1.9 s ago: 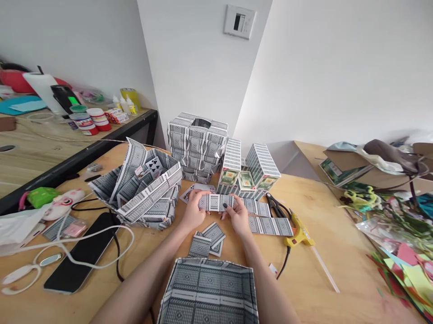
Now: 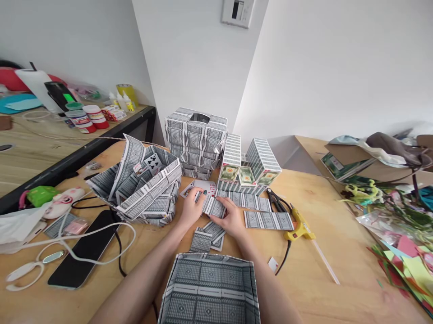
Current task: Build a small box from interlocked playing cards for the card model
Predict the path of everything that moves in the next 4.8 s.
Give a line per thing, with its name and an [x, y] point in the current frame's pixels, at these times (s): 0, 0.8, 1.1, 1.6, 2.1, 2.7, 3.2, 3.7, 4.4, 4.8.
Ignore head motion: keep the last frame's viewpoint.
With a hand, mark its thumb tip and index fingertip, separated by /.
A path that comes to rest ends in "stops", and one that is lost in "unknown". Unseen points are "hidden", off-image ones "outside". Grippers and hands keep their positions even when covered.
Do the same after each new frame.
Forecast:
interlocked card strip, growing longer: [213, 206] [216, 202] [216, 200] [211, 204] [212, 204] [212, 206] [214, 204] [216, 199] [199, 184] [197, 183]
left hand: [202, 196]/[204, 194] [207, 196]/[208, 191] [211, 199]/[209, 202] [199, 202]/[202, 198] [198, 191]/[203, 193] [201, 194]/[205, 195] [201, 194]/[206, 188] [208, 195]/[208, 194] [193, 187]/[192, 189] [192, 186]/[190, 189]
right hand: [211, 217]/[214, 199] [217, 210]/[223, 198] [221, 206]/[223, 202] [213, 214]/[216, 196] [211, 216]/[216, 199] [211, 217]/[216, 200] [215, 211]/[214, 201] [223, 201]/[224, 198] [227, 198]/[225, 197] [208, 214]/[206, 197]

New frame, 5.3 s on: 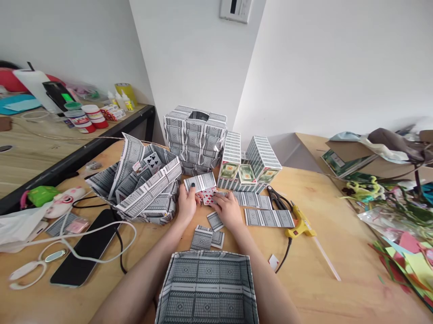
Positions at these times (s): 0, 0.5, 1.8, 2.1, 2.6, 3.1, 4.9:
interlocked card strip, growing longer: [200, 183] [202, 182] [196, 195] [196, 194] [196, 194] [196, 193] [197, 189]
folded card square with white border: hidden hidden [222, 202] [220, 209] [218, 211] stops
left hand: [195, 186]/[192, 189] [195, 185]/[194, 189] [196, 187]/[194, 179] [194, 186]/[191, 181] [193, 185]/[190, 180] [196, 185]/[191, 176] [205, 195]/[194, 174]
right hand: [211, 204]/[210, 198] [222, 198]/[218, 195] [222, 202]/[220, 200] [219, 208]/[218, 207] [218, 210]/[216, 209] [216, 209]/[216, 207] [214, 209]/[215, 211]

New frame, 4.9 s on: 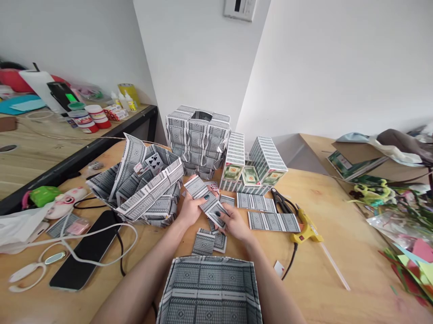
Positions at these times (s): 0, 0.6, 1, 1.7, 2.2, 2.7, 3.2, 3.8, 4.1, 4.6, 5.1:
folded card square with white border: [218, 213] [219, 214] [220, 214] [219, 210] [219, 211] [214, 202] [213, 199] [213, 197] stops
left hand: [208, 198]/[196, 176] [212, 201]/[202, 178] [213, 202]/[204, 180] [212, 199]/[198, 178] [213, 200]/[200, 179] [207, 195]/[190, 177] [204, 192]/[184, 176] [203, 190]/[182, 176] stops
right hand: [217, 212]/[218, 214] [217, 211]/[218, 215] [217, 211]/[217, 217] [217, 211]/[217, 213] [218, 210]/[222, 209] [225, 206]/[227, 196] [217, 211]/[226, 193] [231, 201]/[234, 201] [229, 202]/[233, 201] [225, 204]/[228, 200] [226, 204]/[230, 200]

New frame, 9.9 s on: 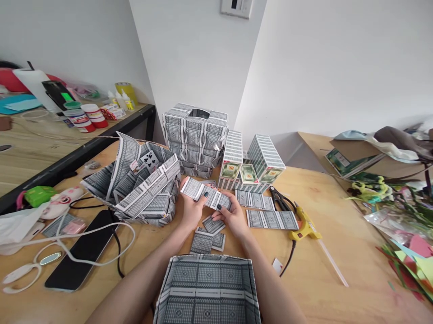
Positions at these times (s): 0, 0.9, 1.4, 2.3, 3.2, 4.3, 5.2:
interlocked card strip, growing longer: [204, 194] [205, 194] [204, 194] [205, 194] [220, 193] [240, 212] [238, 214]
folded card square with white border: [216, 200] [216, 200] [213, 200] [214, 201] [232, 193] hidden hidden
folded grey card square: [224, 202] [223, 203] [220, 204] [221, 205] [241, 193] hidden hidden
long interlocked card strip: [272, 219] [272, 219] [272, 219] [272, 219] [270, 219] [241, 216] [239, 217]
short interlocked card strip: [255, 200] [255, 200] [255, 200] [255, 200] [255, 200] [255, 200] [242, 202]
left hand: [207, 195]/[188, 179] [210, 196]/[194, 180] [206, 193]/[189, 176] [206, 194]/[190, 178] [205, 192]/[200, 184] [216, 207]/[218, 202] [221, 214]/[223, 212]
right hand: [220, 206]/[223, 195] [219, 206]/[222, 195] [215, 212]/[220, 193] [215, 211]/[220, 193] [279, 219]/[293, 213] [259, 225]/[254, 213] [252, 211]/[251, 201]

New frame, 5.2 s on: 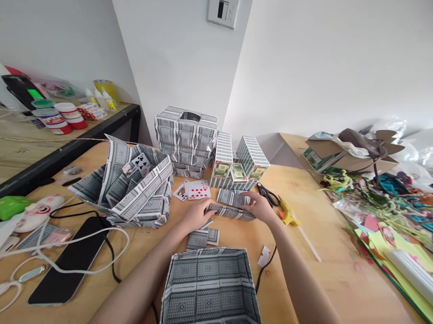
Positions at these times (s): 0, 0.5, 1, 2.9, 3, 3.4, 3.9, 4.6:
interlocked card strip, growing longer: [231, 210] [232, 212] [233, 211] [234, 210] [235, 211] [236, 217] [235, 212] [229, 208]
short interlocked card strip: [234, 198] [239, 197] stops
left hand: [215, 211]/[217, 209] [214, 212]/[216, 210] [214, 213]/[216, 210] [214, 214]/[218, 201] [215, 214]/[219, 199] [219, 223]/[224, 205] [219, 221]/[223, 203] [220, 217]/[222, 202]
right hand: [243, 206]/[242, 197] [248, 205]/[242, 192] [256, 205]/[252, 194] unknown

